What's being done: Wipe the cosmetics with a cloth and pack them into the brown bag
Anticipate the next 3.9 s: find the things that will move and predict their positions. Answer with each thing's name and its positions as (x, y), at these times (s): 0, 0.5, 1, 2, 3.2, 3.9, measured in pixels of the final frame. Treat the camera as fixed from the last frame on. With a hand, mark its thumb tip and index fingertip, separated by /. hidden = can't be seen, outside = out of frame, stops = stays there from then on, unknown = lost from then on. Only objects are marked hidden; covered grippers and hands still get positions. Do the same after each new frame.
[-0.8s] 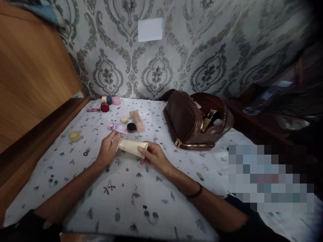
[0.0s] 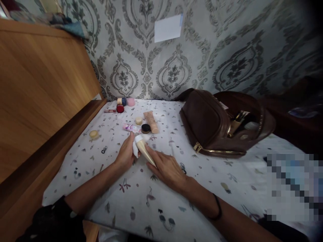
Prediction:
pale yellow cosmetic tube with white cap: (145, 151) (150, 145) (151, 156) (149, 144) (145, 142) (142, 146)
small white cloth: (136, 149) (145, 158) (145, 153) (137, 141) (149, 160) (132, 147)
left hand: (134, 129)/(139, 141) (155, 149)/(155, 147) (155, 157)/(155, 153) (140, 137)/(142, 138) (157, 152)/(156, 150) (130, 129)/(140, 132)
right hand: (149, 162)/(144, 145) (150, 161)/(152, 137) (158, 146)/(155, 135) (159, 145)/(160, 142) (153, 153)/(154, 148) (149, 155)/(146, 155)

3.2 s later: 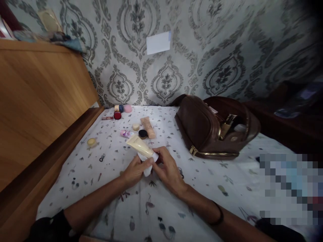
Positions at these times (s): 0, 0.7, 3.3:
pale yellow cosmetic tube with white cap: (142, 148) (139, 153) (268, 136)
small white cloth: (146, 166) (129, 153) (186, 151)
left hand: (153, 157)/(153, 156) (126, 135)/(137, 138) (195, 145)/(192, 143)
right hand: (150, 158)/(151, 154) (145, 161)/(143, 161) (249, 137)/(242, 137)

